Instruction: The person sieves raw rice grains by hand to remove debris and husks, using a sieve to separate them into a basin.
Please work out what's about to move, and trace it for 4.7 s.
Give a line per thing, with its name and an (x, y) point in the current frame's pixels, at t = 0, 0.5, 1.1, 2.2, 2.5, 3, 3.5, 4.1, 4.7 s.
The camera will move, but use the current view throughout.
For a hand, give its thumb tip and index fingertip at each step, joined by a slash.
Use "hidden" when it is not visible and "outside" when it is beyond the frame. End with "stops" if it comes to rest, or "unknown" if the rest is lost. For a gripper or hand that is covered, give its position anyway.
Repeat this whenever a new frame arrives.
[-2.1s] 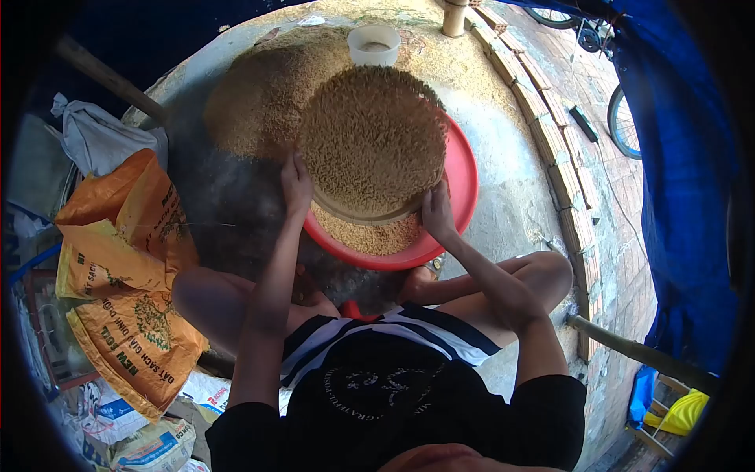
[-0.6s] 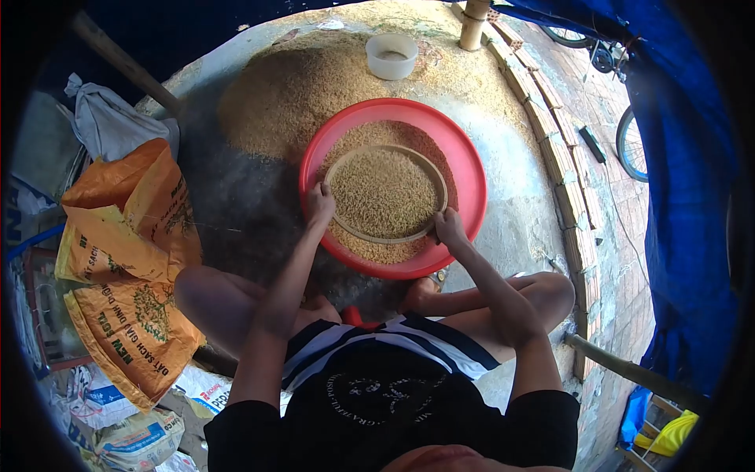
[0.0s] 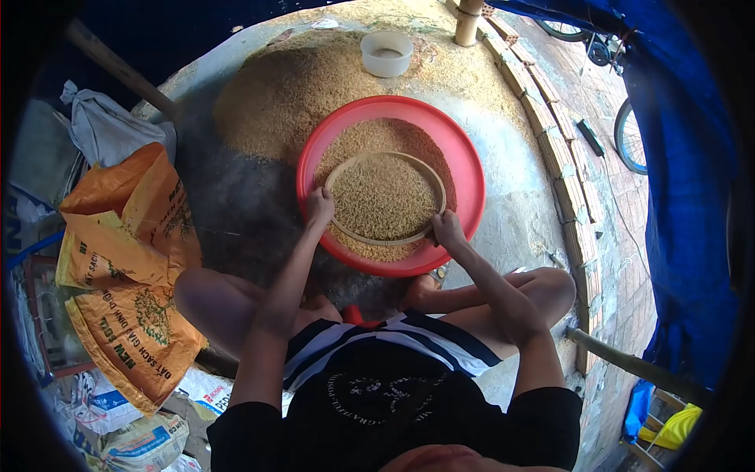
round bamboo sieve with rice grains: (385, 197) (384, 177) (385, 205) (381, 167) (379, 191) (383, 195) (381, 169) (384, 158) (385, 145)
left hand: (326, 185)/(324, 188) (319, 169)/(320, 171) (328, 187)/(325, 192) (308, 158)/(312, 158) (317, 176)/(315, 181) (323, 181)/(323, 187) (314, 162)/(318, 163) (312, 156)/(317, 164) (305, 144)/(312, 153)
right hand: (434, 214)/(437, 216) (440, 201)/(443, 197) (434, 223)/(430, 238) (437, 200)/(437, 201) (430, 211)/(430, 219) (432, 211)/(434, 216) (438, 197)/(439, 199) (441, 193)/(446, 190) (447, 189)/(451, 187)

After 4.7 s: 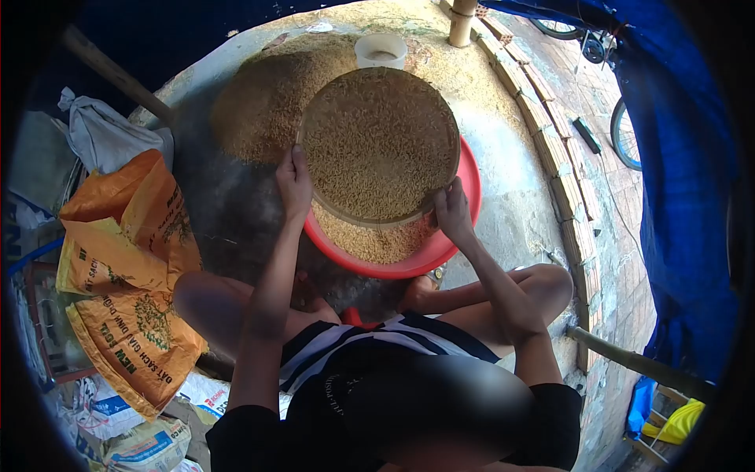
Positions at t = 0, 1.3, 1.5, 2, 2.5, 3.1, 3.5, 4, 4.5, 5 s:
round bamboo sieve with rice grains: (379, 147) (365, 209) (374, 192) (366, 180) (382, 197) (376, 198) (377, 162) (380, 144) (382, 175) (377, 194)
left hand: (300, 148)/(306, 157) (309, 171)/(315, 174) (305, 163)/(321, 165) (304, 163)/(312, 165) (326, 185)/(322, 186) (314, 182)/(314, 187) (301, 157)/(308, 154) (293, 150)/(303, 148) (313, 169)/(316, 172) (316, 182)/(316, 187)
right hand: (442, 190)/(445, 188) (424, 194)/(417, 204) (433, 193)/(423, 198) (429, 195)/(423, 201) (435, 207)/(434, 213) (430, 202)/(431, 210) (443, 185)/(442, 183) (455, 181)/(451, 177) (444, 195)/(441, 200) (435, 201)/(435, 210)

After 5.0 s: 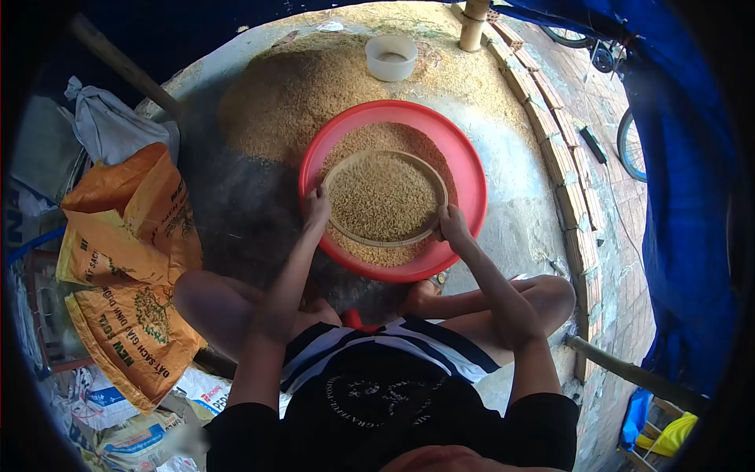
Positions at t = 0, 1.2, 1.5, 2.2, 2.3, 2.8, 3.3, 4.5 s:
round bamboo sieve with rice grains: (383, 197) (383, 213) (374, 181) (384, 172) (382, 194) (382, 173) (386, 140) (388, 145)
left hand: (322, 182)/(322, 187) (326, 189)/(326, 195) (309, 165)/(318, 170) (314, 167)/(319, 167) (320, 180)/(320, 180) (315, 164)/(319, 161) (299, 147)/(308, 147) (298, 153)/(310, 149)
right hand: (441, 206)/(440, 215) (431, 230)/(430, 237) (433, 199)/(431, 202) (439, 198)/(446, 195) (435, 211)/(441, 210) (441, 195)/(447, 188) (454, 191)/(456, 183) (456, 193)/(458, 180)

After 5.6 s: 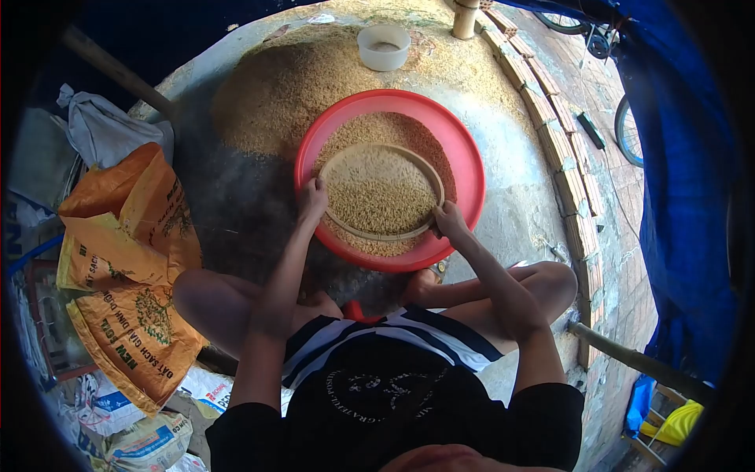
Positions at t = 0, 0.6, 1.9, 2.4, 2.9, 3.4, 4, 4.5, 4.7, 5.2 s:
round bamboo sieve with rice grains: (381, 191) (366, 183) (381, 141) (382, 139) (379, 158) (378, 183) (382, 184) (382, 172) (381, 192) (379, 197)
left hand: (321, 174)/(322, 183) (303, 167)/(312, 171) (302, 147)/(309, 144) (306, 149)/(311, 148) (312, 155)/(315, 160) (318, 173)/(317, 180) (318, 171)/(319, 178) (316, 166)/(318, 171) (321, 180)/(323, 187) (321, 181)/(321, 187)
right hand: (433, 211)/(433, 217) (422, 205)/(415, 214) (446, 184)/(453, 168) (450, 183)/(455, 168) (441, 190)/(446, 179) (433, 205)/(437, 199) (437, 203)/(438, 201) (438, 195)/(440, 189) (433, 211)/(434, 212) (431, 215)/(431, 224)

